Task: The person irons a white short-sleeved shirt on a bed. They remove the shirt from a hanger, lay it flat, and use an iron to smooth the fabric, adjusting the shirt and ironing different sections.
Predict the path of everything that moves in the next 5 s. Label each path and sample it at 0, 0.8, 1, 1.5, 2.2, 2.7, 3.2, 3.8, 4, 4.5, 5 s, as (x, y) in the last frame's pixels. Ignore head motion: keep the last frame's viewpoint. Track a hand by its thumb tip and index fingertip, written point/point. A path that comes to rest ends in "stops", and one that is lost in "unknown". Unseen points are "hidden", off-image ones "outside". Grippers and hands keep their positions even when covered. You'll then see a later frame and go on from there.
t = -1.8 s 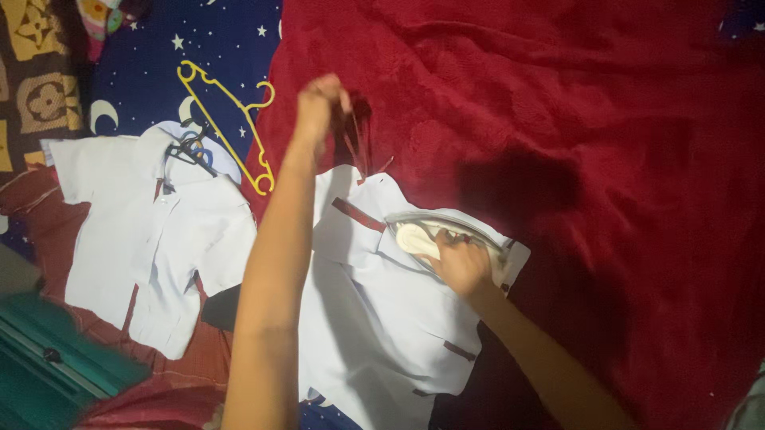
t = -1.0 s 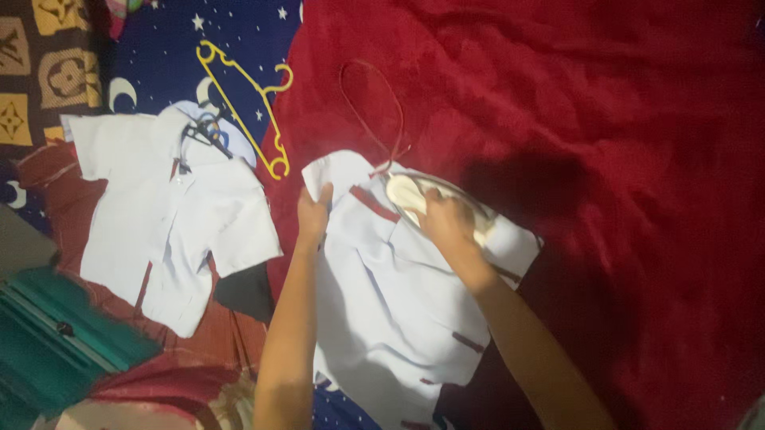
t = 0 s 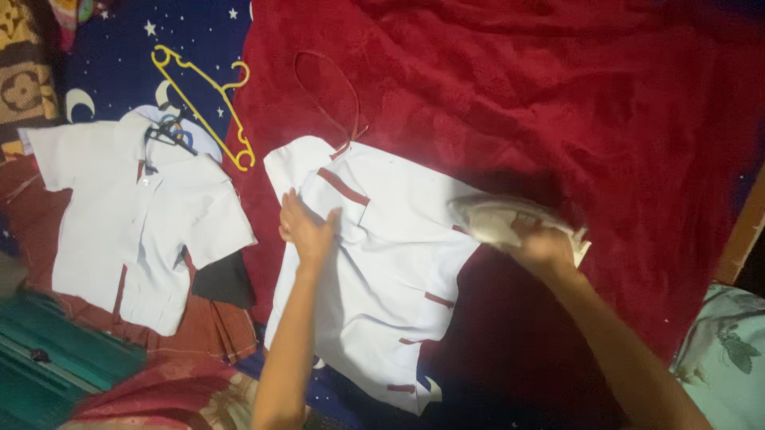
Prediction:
cream clothes iron: (516, 227) (463, 239) (445, 234) (406, 224) (375, 210) (365, 200) (352, 196) (346, 182) (360, 185) (356, 174) (385, 169)
white shirt with red trim and ribbon: (371, 263) (364, 263) (368, 273) (355, 266) (354, 263) (359, 256) (355, 243) (359, 240) (355, 237) (355, 247) (362, 251)
left hand: (339, 213)/(305, 192) (313, 206)/(309, 191) (302, 231)/(309, 223) (275, 219)/(276, 218) (286, 203)/(254, 197) (273, 176)/(248, 170) (271, 147)/(266, 145) (271, 166)/(248, 157) (288, 185)/(264, 172) (298, 212)/(293, 191) (303, 226)/(305, 204)
right hand: (504, 237)/(521, 226) (443, 255)/(456, 232) (427, 241)/(429, 223) (383, 239)/(399, 222) (352, 220)/(369, 207) (342, 209)/(358, 197) (325, 204)/(347, 194) (325, 190)/(343, 181) (339, 190)/(355, 179) (333, 182)/(348, 168) (359, 178)/(375, 164)

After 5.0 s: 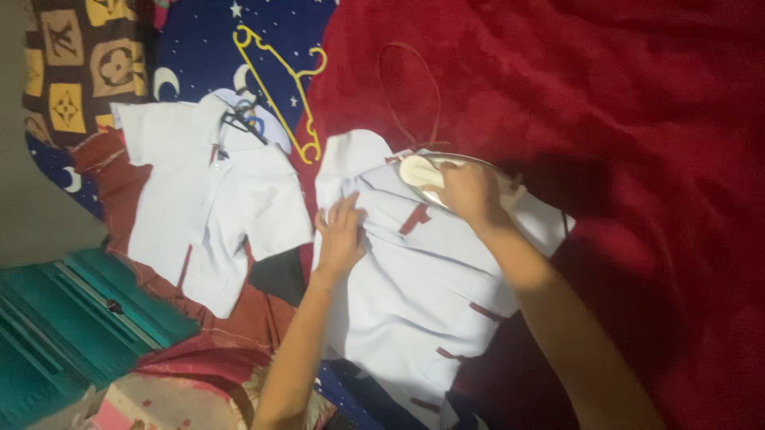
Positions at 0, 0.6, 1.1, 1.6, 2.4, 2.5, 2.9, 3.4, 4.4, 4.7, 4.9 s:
cream clothes iron: (457, 182) (583, 224) (706, 293) outside (653, 349) (661, 349) (664, 330) (661, 329) (667, 338) stops
white shirt with red trim and ribbon: (418, 265) (406, 263) (416, 267) (415, 262) (415, 262) (415, 262) (415, 262) (404, 260) (417, 264) (419, 260) (497, 212)
left hand: (361, 234)/(367, 212) (372, 245)/(379, 231) (378, 214)/(369, 194) (632, 394)/(629, 348) (617, 347)/(600, 319) (618, 353)/(605, 326) (536, 309)/(546, 285) (346, 219)/(344, 200) (372, 213)/(387, 206) (404, 195)/(412, 173) (428, 162)/(426, 115)
right hand: (427, 189)/(446, 175) (555, 219)/(572, 198) (710, 276)/(719, 286) outside (659, 335)/(660, 346) (665, 334)/(665, 342) (665, 317)/(695, 333) (610, 318)/(719, 321) (566, 280)/(614, 272) (522, 232)/(541, 232) (658, 197)/(680, 193)

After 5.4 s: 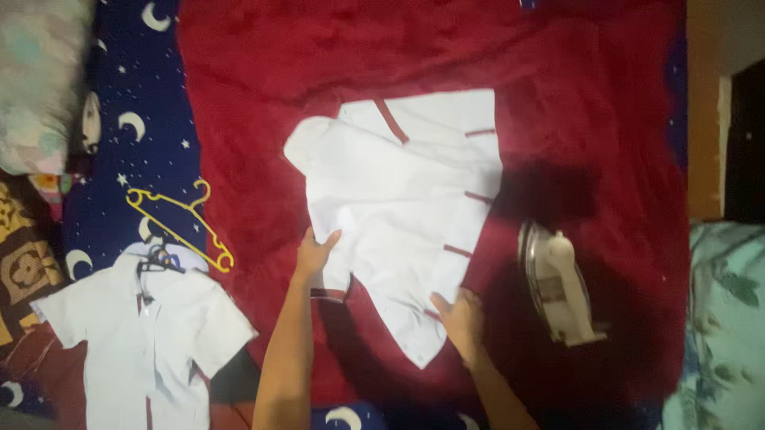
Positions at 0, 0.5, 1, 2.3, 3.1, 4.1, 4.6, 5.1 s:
cream clothes iron: (557, 284) (557, 284) (549, 272) (427, 225) (401, 208) (351, 204) (344, 204) (352, 214)
white shirt with red trim and ribbon: (400, 215) (400, 238) (400, 238) (392, 242) (382, 242) (376, 245) (384, 241) (384, 238)
left hand: (335, 231)/(325, 225) (329, 295)/(329, 288) (332, 221)/(294, 221) (315, 184)/(323, 175) (288, 197)/(285, 188) (281, 228)/(287, 226) (266, 236)/(275, 233) (269, 251)/(284, 246)
right hand: (441, 292)/(457, 293) (498, 336)/(508, 335) (543, 264)/(556, 251) (411, 236)/(425, 218) (374, 216)/(385, 207) (332, 216)/(342, 207) (327, 219)/(335, 207) (334, 227)/(344, 217)

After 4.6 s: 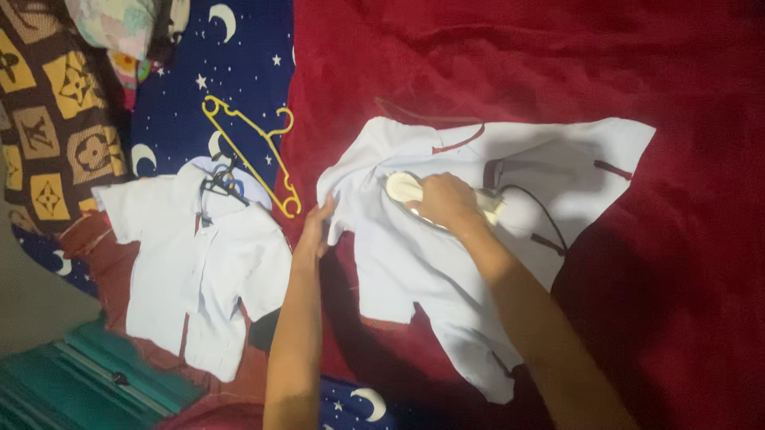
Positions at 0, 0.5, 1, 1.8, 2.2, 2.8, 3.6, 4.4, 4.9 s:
cream clothes iron: (440, 201) (444, 213) (417, 218) (458, 242) (570, 279) (551, 299) (584, 363) (522, 347) (498, 340)
left hand: (331, 199)/(339, 195) (330, 217)/(345, 213) (329, 204)/(332, 204) (343, 240)/(331, 232) (499, 359)/(499, 331) (506, 375)/(519, 356) (453, 362)/(438, 352) (382, 344)/(375, 344) (360, 258)/(355, 246)
right hand: (412, 209)/(423, 196) (416, 219)/(428, 209) (386, 225)/(400, 215) (428, 245)/(443, 232) (542, 278)/(560, 273) (518, 293)/(525, 277) (553, 358)/(569, 339) (491, 350)/(503, 333) (471, 343)/(480, 326)

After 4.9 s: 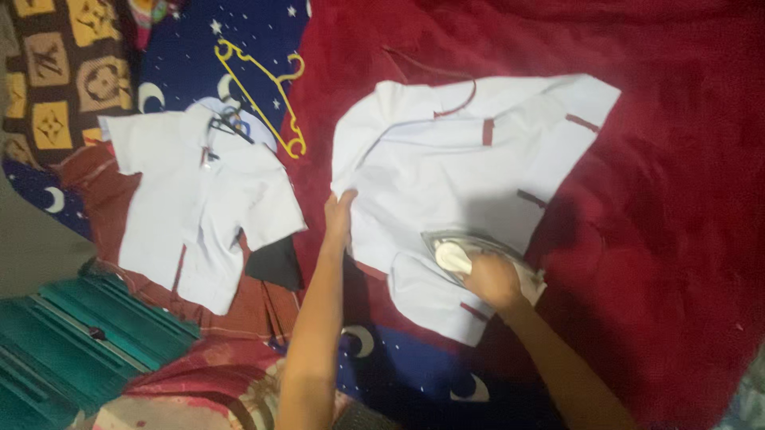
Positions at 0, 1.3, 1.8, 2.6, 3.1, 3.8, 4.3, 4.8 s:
cream clothes iron: (480, 269) (423, 214) (423, 209) (432, 196) (409, 162) (523, 219) (537, 236) (620, 281)
white shirt with red trim and ribbon: (452, 191) (449, 195) (454, 191) (456, 187) (460, 190) (443, 190) (430, 190) (459, 191)
left hand: (358, 194)/(353, 186) (336, 210)/(337, 207) (350, 162)/(318, 143) (364, 145)/(323, 116) (348, 154)/(331, 137) (460, 257)/(432, 220) (470, 274)/(448, 238) (502, 314)/(484, 269)
right hand: (457, 270)/(466, 257) (403, 233)/(414, 226) (407, 231)/(417, 219) (418, 223)/(427, 215) (391, 189)/(403, 183) (490, 228)/(494, 213) (496, 231)/(510, 224) (551, 245)/(558, 234)

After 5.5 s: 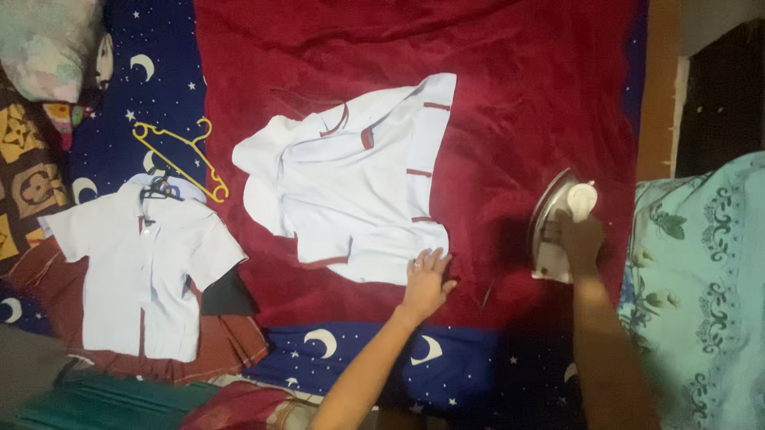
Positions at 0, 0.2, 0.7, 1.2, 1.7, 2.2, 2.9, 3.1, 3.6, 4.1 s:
cream clothes iron: (562, 225) (559, 229) (548, 175) (509, 195) (495, 210) stops
white shirt with red trim and ribbon: (356, 185) (356, 185) (356, 185) (352, 186) (348, 197) (343, 203) (335, 185) (335, 152) outside (325, 159)
left hand: (448, 278)/(445, 256) (412, 294)/(407, 275) (350, 277)/(359, 280) (346, 261)/(347, 272) (347, 268)/(348, 262) (349, 270)/(351, 261) (259, 204)/(281, 183) (231, 146)/(240, 139) outside (286, 225)/(289, 227)
right hand: (559, 212)/(568, 218) (562, 207)/(565, 208) (539, 182)/(533, 176) (487, 212)/(495, 205) (488, 246)/(499, 237) (412, 266)/(409, 260) (420, 188)/(408, 180) (447, 76)/(436, 74) outside (437, 231)/(440, 227)

